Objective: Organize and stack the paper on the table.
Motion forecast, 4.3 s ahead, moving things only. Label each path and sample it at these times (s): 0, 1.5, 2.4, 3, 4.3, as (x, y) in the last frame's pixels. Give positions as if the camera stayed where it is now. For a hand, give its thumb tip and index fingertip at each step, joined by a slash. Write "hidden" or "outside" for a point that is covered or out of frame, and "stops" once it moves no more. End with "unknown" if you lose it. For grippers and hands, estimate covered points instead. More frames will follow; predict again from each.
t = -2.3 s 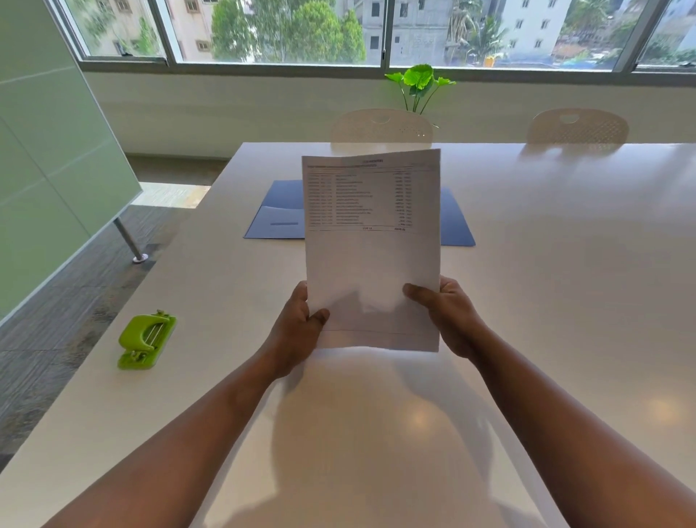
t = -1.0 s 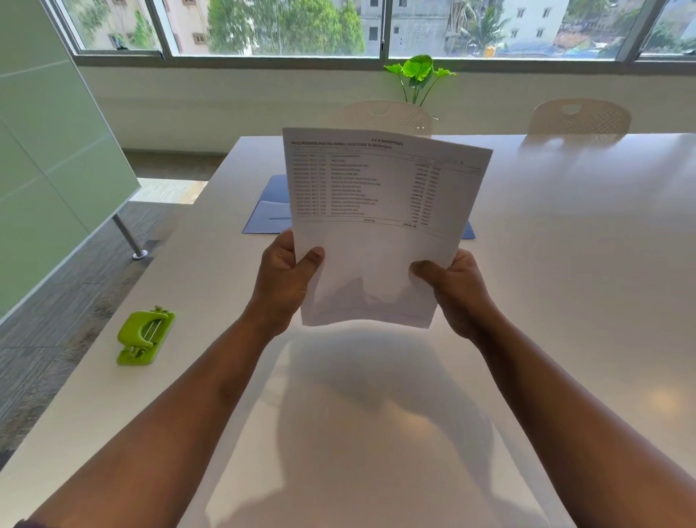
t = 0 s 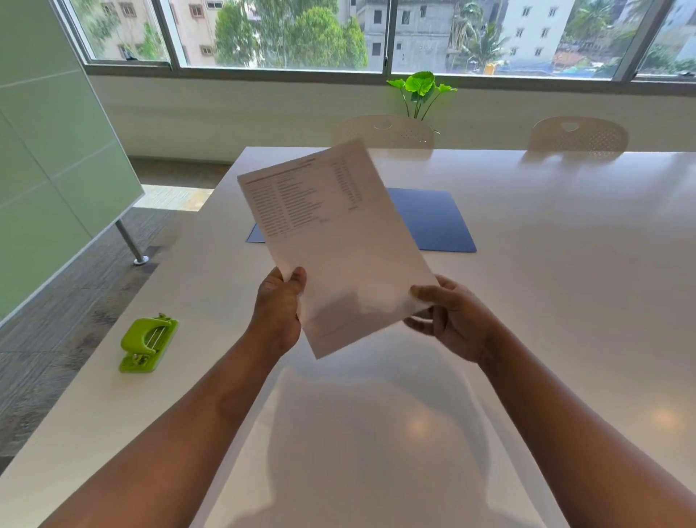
stack of printed white paper: (335, 248) (372, 244) (364, 275) (368, 273) (368, 308)
left hand: (303, 271)/(308, 257) (295, 276)/(292, 256) (318, 296)/(311, 283) (314, 306)/(312, 291) (315, 258)/(309, 250)
right hand: (410, 295)/(404, 283) (442, 274)/(434, 268) (417, 313)/(411, 297) (418, 312)/(414, 297) (404, 279)/(395, 279)

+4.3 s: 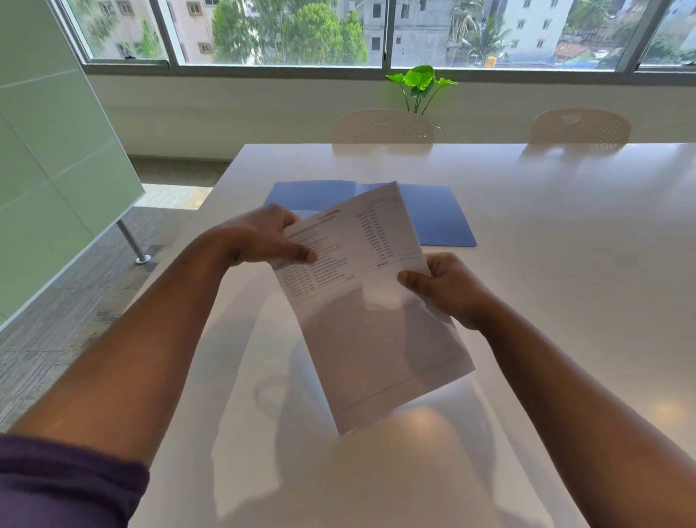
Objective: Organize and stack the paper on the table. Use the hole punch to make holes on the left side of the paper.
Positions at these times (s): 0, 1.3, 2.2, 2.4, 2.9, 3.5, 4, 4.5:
stack of printed white paper: (368, 303) (366, 306) (373, 247) (373, 242) (373, 252) (357, 305) (340, 310) (283, 313)
left hand: (314, 253)/(308, 246) (318, 298)/(328, 291) (322, 263)/(321, 245) (321, 263)/(321, 247) (323, 269)/(324, 253) (315, 312)/(318, 302) (257, 303)/(253, 299) (146, 320)/(132, 316)
right hand: (403, 273)/(395, 273) (400, 299)/(392, 302) (404, 278)/(398, 258) (403, 281)/(397, 263) (408, 263)/(399, 264) (391, 296)/(383, 301) (367, 299)/(362, 306) (314, 304)/(309, 307)

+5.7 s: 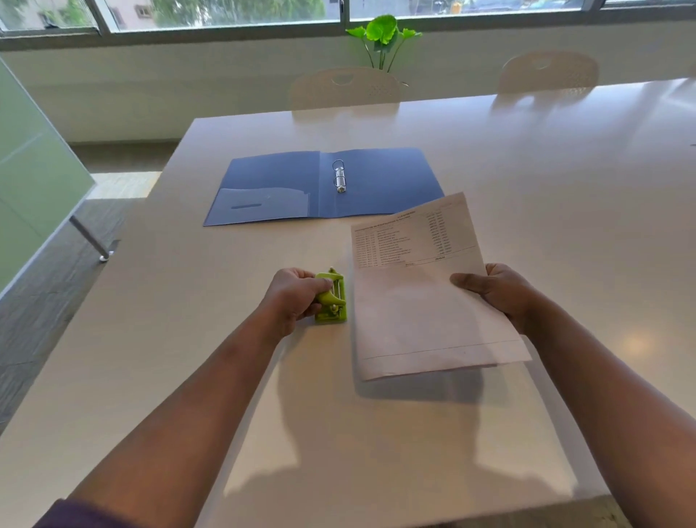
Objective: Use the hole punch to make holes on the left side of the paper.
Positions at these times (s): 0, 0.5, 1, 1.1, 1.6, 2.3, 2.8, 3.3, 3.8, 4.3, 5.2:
stack of printed white paper: (428, 290) (413, 294) (402, 296) (399, 294) stops
left hand: (332, 282)/(320, 282) (330, 281)/(324, 283) (330, 280)/(325, 283) (330, 280)/(323, 281) (320, 281)/(324, 276) (320, 281)/(326, 277) (327, 283)/(325, 278) (330, 286)/(322, 279) (329, 289)/(321, 280) (331, 289)/(322, 281) (327, 291)/(305, 304)
right hand: (454, 280)/(446, 279) (436, 278)/(432, 280) (426, 280)/(423, 283) (423, 279)/(419, 282) (420, 276)/(418, 276) stops

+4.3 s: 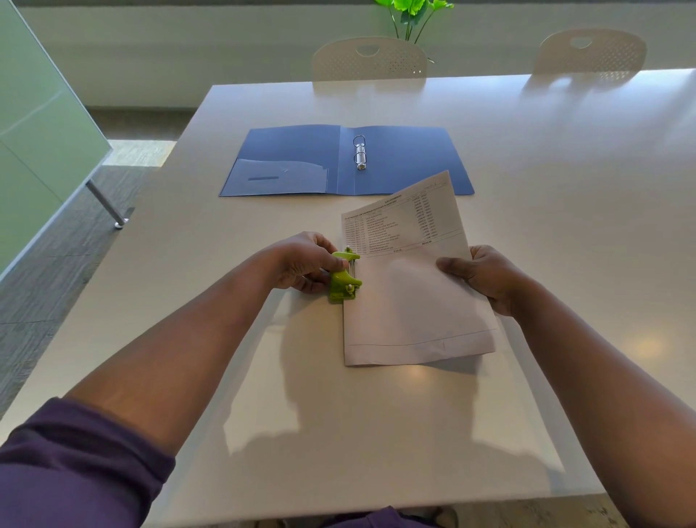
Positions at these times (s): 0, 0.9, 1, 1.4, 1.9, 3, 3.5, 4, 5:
stack of printed white paper: (412, 275) (414, 272) (413, 271) (412, 275) (412, 274) (457, 249) (539, 272) (582, 289) (579, 293)
green hole punch: (344, 277) (343, 275) (343, 274) (342, 277) (342, 278) (320, 275) stops
left hand: (348, 268)/(339, 259) (344, 269)/(319, 281) (343, 265)/(323, 281) (344, 258)/(326, 281) (352, 262)/(326, 284) (399, 232)/(387, 231) (488, 257)/(495, 254) (535, 279)/(519, 241) (545, 286)/(526, 269)
right hand: (437, 259)/(434, 258) (440, 259)/(436, 259) (441, 260)/(436, 258) (440, 263)/(435, 261) (441, 263)/(435, 261) (501, 251)/(489, 247) (604, 260)/(603, 253) (639, 275)/(636, 258) (560, 273)/(561, 251)

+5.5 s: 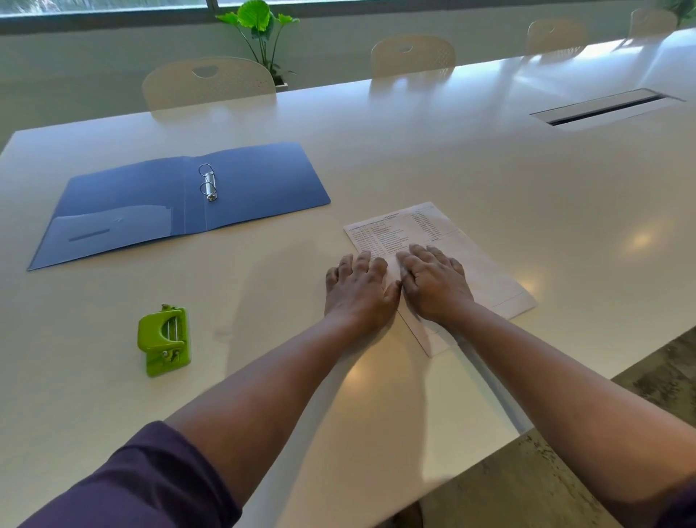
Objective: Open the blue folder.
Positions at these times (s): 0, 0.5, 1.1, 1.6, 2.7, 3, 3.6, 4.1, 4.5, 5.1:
green hole punch: (164, 341) (164, 341) (161, 342) (40, 382) outside outside outside stops
blue ring binder folder: (194, 194) (194, 194) (194, 194) (194, 194) (194, 194) (194, 194) (194, 194) (194, 194) (193, 196) (186, 238)
left hand: (398, 280)/(384, 264) (271, 292)/(262, 271) (148, 323)/(155, 333) (9, 377)/(22, 367) outside outside (100, 306)/(89, 296) (188, 249)/(161, 224) (188, 251)/(167, 231) (174, 308)/(161, 290)
right hand: (405, 268)/(402, 249) (288, 303)/(290, 262) (173, 369)/(172, 296) (29, 425)/(36, 335) outside outside (170, 292)/(201, 244) (236, 249)/(265, 206) (233, 245)/(262, 213) (245, 280)/(270, 272)

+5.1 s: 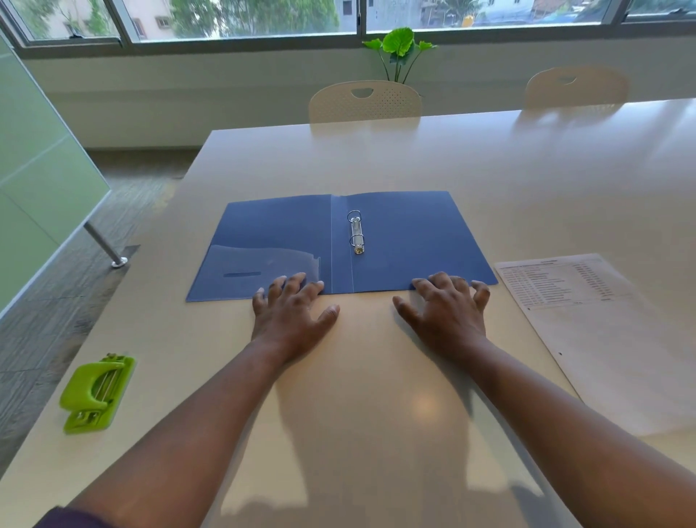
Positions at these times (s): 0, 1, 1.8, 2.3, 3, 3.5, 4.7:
blue ring binder folder: (341, 243) (346, 320) (349, 373) (348, 380) (347, 381) (347, 383) (349, 387)
left hand: (335, 307)/(320, 287) (349, 339)/(328, 313) (367, 390)/(344, 337) (371, 385)/(346, 352) (369, 383)/(346, 345) (368, 383)/(345, 343) (417, 372)/(400, 317)
right hand: (402, 296)/(418, 292) (354, 338)/(374, 298) (372, 387)/(383, 341) (375, 381)/(388, 362) (376, 379)/(390, 357) (377, 379)/(392, 340) (426, 371)/(424, 318)

